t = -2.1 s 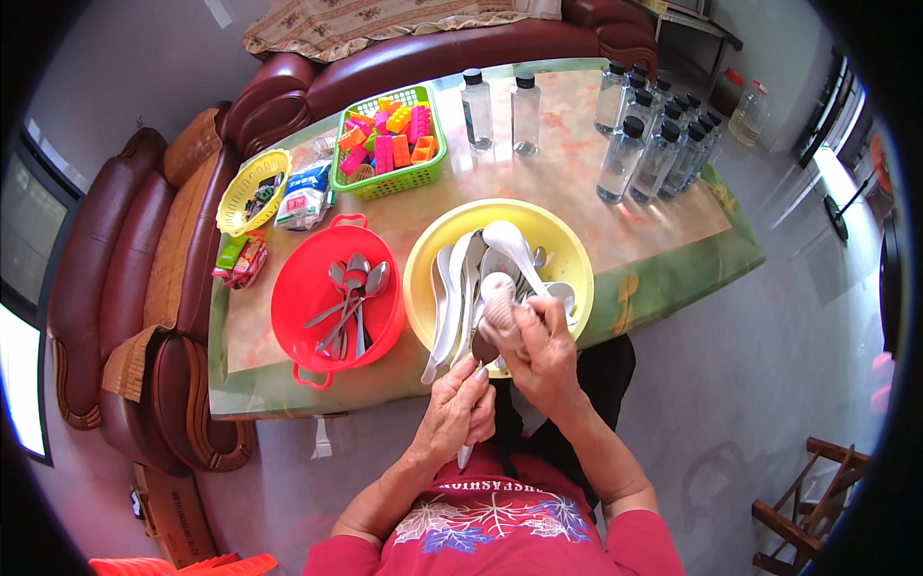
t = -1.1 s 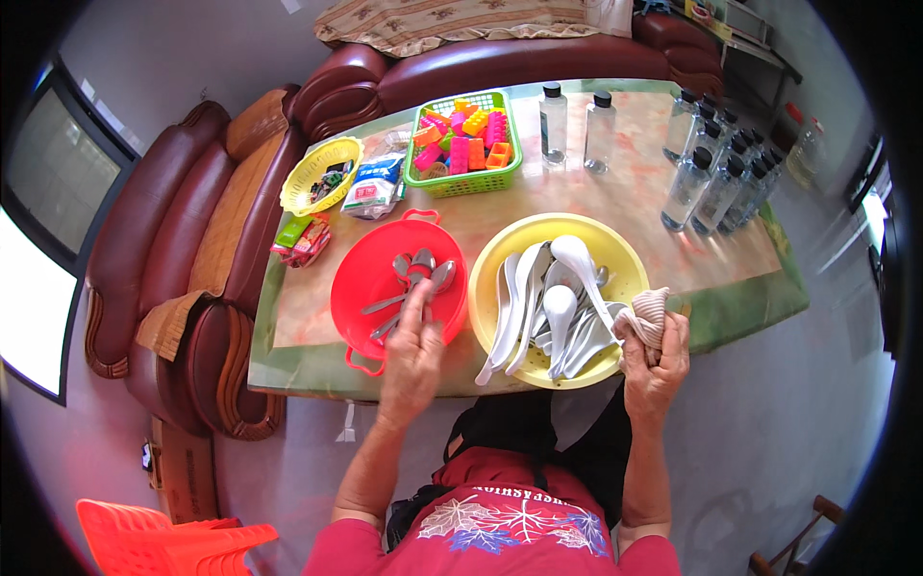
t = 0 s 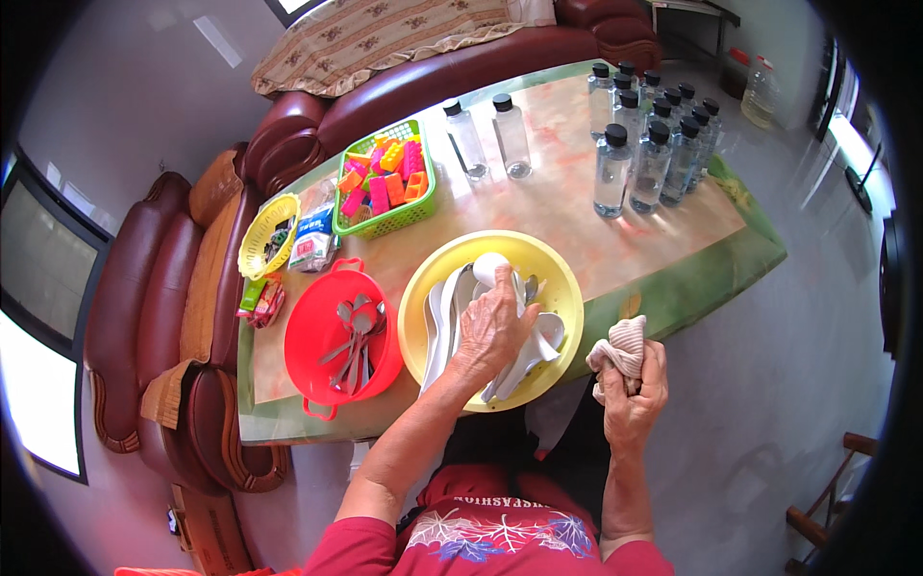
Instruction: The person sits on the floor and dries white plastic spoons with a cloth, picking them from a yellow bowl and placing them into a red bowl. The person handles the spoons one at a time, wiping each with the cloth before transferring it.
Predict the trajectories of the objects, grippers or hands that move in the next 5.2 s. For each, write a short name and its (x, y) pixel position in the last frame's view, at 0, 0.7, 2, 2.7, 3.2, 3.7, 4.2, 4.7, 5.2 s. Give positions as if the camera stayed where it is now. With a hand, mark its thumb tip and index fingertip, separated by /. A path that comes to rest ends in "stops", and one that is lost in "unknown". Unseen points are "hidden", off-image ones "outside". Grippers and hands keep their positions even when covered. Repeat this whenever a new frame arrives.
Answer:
plain white plastic ladle: (498, 276) (486, 360) (481, 346) (478, 338) (473, 338) (474, 360) (469, 369) (455, 335) (423, 344)
beige ribbed cloth: (620, 353) (509, 342) (516, 288) (551, 310) (470, 360) (496, 339) (487, 320) (473, 358) (489, 427)
left hand: (531, 308)/(503, 269) (496, 376)/(510, 358) (479, 371)/(493, 345) (466, 366)/(483, 343) (445, 360)/(493, 364) (444, 363)/(494, 373) (440, 364)/(488, 402) (440, 342)/(484, 325) (423, 332)/(444, 333)
right hand: (607, 361)/(624, 340) (511, 369)/(528, 330) (506, 313)/(508, 283) (545, 323)/(549, 303) (471, 378)/(476, 360) (489, 354)/(497, 344) (479, 341)/(489, 328) (471, 377)/(478, 366) (493, 439)/(497, 428)

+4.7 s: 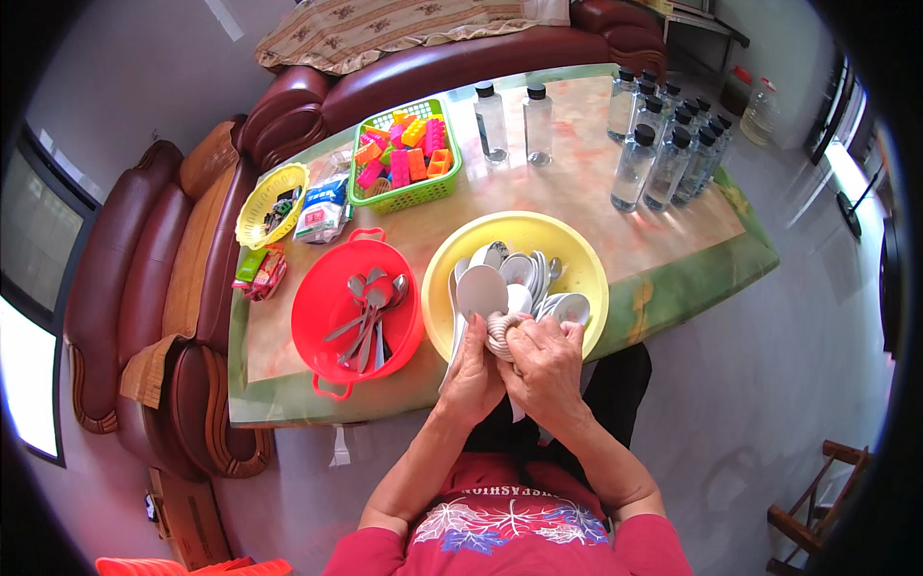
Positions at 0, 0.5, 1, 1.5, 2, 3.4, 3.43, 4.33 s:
plain white plastic ladle: (486, 310) (453, 318) (444, 323) (493, 355) (496, 331) (496, 336) (495, 337) (410, 314)
beige ribbed cloth: (503, 334) (515, 405) (488, 389) (518, 310) (522, 337) (509, 354) (508, 355) (480, 412)
left hand: (468, 317)/(511, 303) (449, 307)/(473, 308) (449, 316)/(472, 322) (489, 342)/(512, 360) (497, 351)/(503, 343) (472, 359)/(503, 344) (471, 356)/(504, 342) (408, 313)/(422, 314)
right hand: (500, 354)/(510, 342) (518, 418)/(525, 406) (497, 405)/(501, 388) (514, 325)/(523, 306) (515, 346)/(524, 340) (497, 359)/(511, 351) (498, 361)/(511, 353) (466, 440)/(473, 399)

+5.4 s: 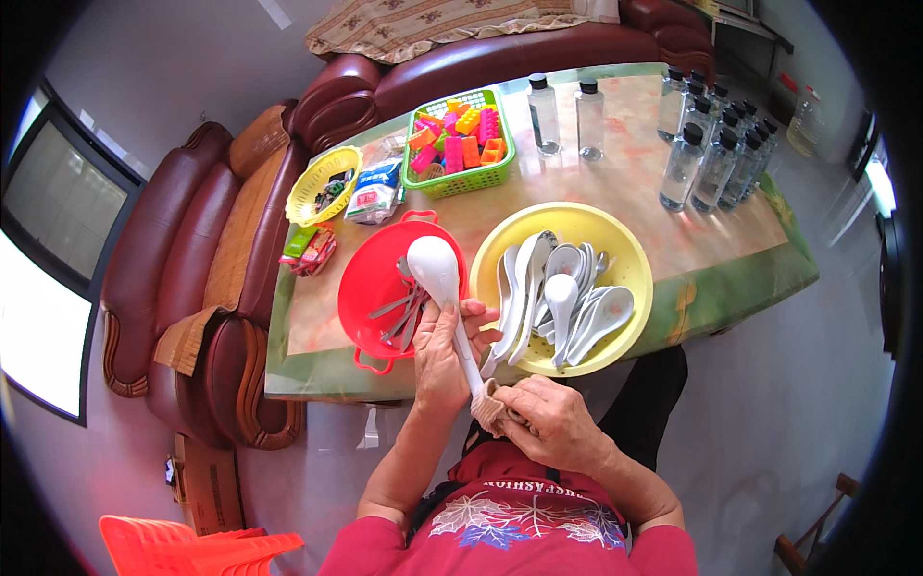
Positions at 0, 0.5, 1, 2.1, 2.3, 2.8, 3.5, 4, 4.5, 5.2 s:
plain white plastic ladle: (444, 292) (404, 260) (399, 279) stops
white ladle with blue pattern: (532, 274) (532, 274) (532, 274) (536, 280) (576, 308) (569, 332) (575, 311) (567, 310) (568, 322) (606, 311)
beige ribbed cloth: (492, 408) (557, 408) (584, 390) (630, 314) (601, 244) (591, 300) (580, 313) (587, 260) (598, 265) (674, 264)
left hand: (446, 305)/(458, 290) (396, 290)/(400, 261) (525, 322)/(502, 310) (490, 338)/(504, 337) (530, 369)/(545, 358) (539, 382)/(544, 364) (538, 377)/(544, 360) (531, 381)/(536, 355) (544, 370)/(550, 344) (540, 380)/(564, 371)
right hand: (503, 419)/(497, 395) (560, 426)/(560, 399) (590, 399)/(586, 381) (634, 320)/(640, 285) (592, 280)/(607, 240) (578, 334)/(579, 316) (573, 341)/(575, 313) (598, 284)/(606, 266) (577, 316)/(579, 290) (684, 267)/(674, 252)

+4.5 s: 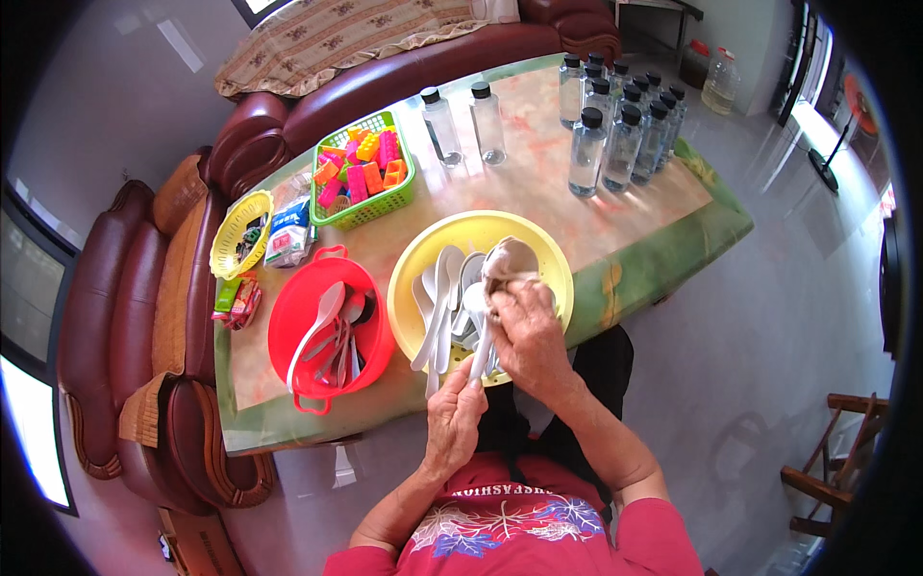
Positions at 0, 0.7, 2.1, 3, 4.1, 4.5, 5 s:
white ladle with blue pattern: (486, 331) (519, 314) (516, 309) (487, 302) (431, 311) (422, 311) (402, 310)
beige ribbed cloth: (509, 268) (589, 250) (541, 273) (502, 367) (503, 403) (518, 325) (484, 381)
left hand: (476, 381)/(478, 354) (472, 392)/(496, 378) (495, 385)/(511, 360) (449, 298)/(458, 278) (433, 308)/(454, 308) (422, 307)/(444, 305) (399, 305)/(420, 304)
right hand: (499, 321)/(494, 296) (600, 251)/(587, 238) (562, 237)/(535, 234) (510, 322)/(477, 316) (483, 410)/(484, 396) (503, 374)/(512, 334) (488, 405)/(480, 383)

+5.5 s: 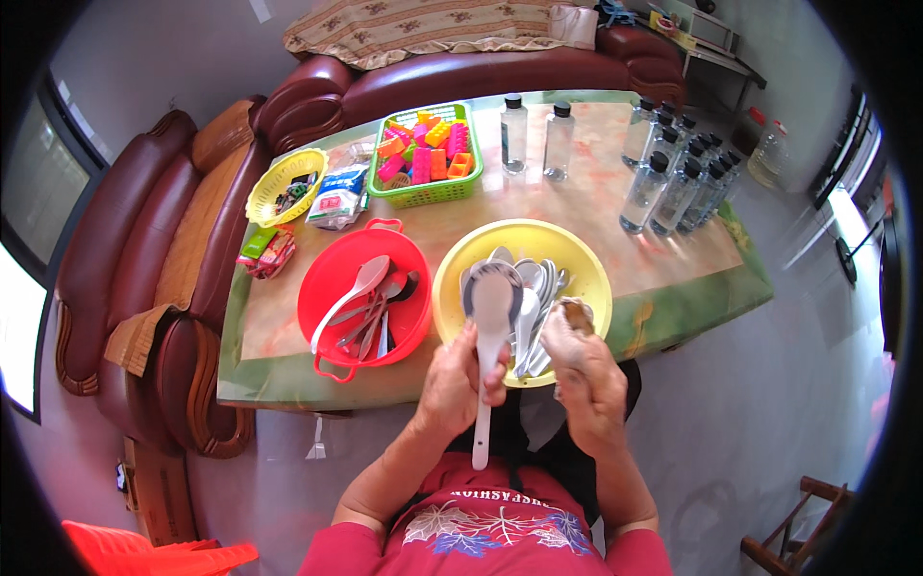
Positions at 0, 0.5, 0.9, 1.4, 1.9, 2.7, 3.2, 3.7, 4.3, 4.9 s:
white ladle with blue pattern: (490, 327) (510, 370) (505, 387) (519, 367) (556, 405) (492, 320) (500, 304) (394, 264) (379, 281) (400, 312)
beige ribbed cloth: (567, 334) (530, 315) (530, 346) (549, 358) (576, 390) (519, 333) (504, 354) hidden hidden (340, 280)
left hand: (462, 319)/(496, 333) (494, 348)/(522, 373) (490, 366)/(520, 386) (512, 415)/(517, 386) (536, 430)/(537, 384) (482, 323)/(508, 310) (493, 303)/(516, 300) (390, 274)/(383, 264) (373, 283)/(357, 285) (326, 251)/(318, 245)
right hand: (549, 377)/(556, 345) (524, 347)/(526, 325) (519, 380)/(515, 359) (536, 377)/(537, 355) (577, 345)/(554, 357) (506, 355)/(509, 327) (503, 371)/(495, 331) (604, 490)/(609, 489) (599, 475)/(609, 458) (656, 480)/(650, 477)

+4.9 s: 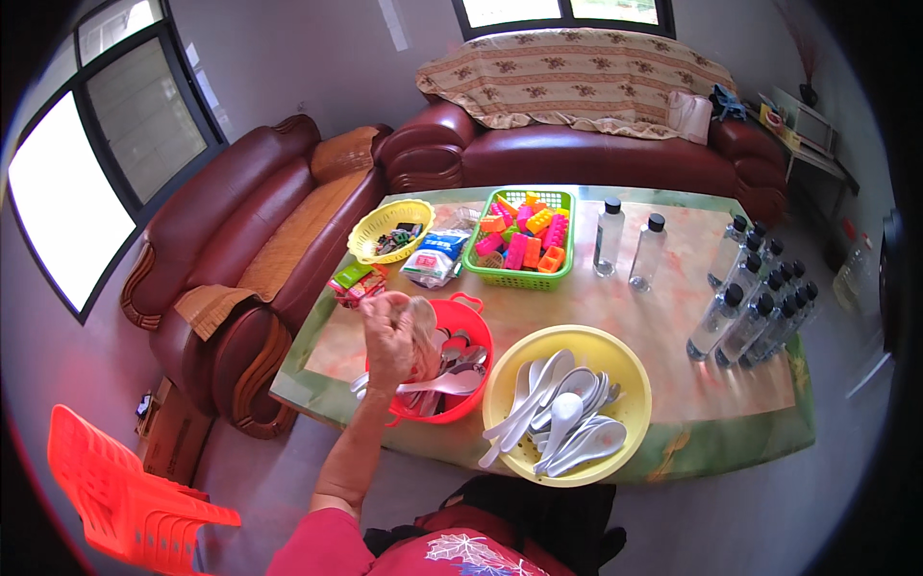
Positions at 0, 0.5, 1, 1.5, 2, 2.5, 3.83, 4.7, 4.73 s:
beige ribbed cloth: (417, 338) (544, 368) (483, 374) (523, 321) (516, 326) stops
white cloth: hidden outside (567, 575) (549, 565) (534, 558) (654, 461) (537, 463) (582, 449) (586, 443)
white spoon with red floral print: hidden hidden hidden hidden (575, 411) (603, 411) (575, 431) (592, 419) (601, 425)
left hand: (412, 309)/(406, 302) (521, 330)/(526, 324) (461, 328)/(470, 318) (516, 323)/(526, 310) (577, 459)/(565, 438) (582, 423)/(572, 426) (515, 419)/(572, 438) (548, 445)/(560, 434) (551, 451)/(559, 433)
right hand: outside outside/(655, 569) (582, 572)/(587, 559) outside/(571, 550) (538, 566)/(560, 541) (651, 468)/(673, 451) (530, 473)/(536, 458) (561, 466)/(575, 451) (563, 463)/(575, 448)

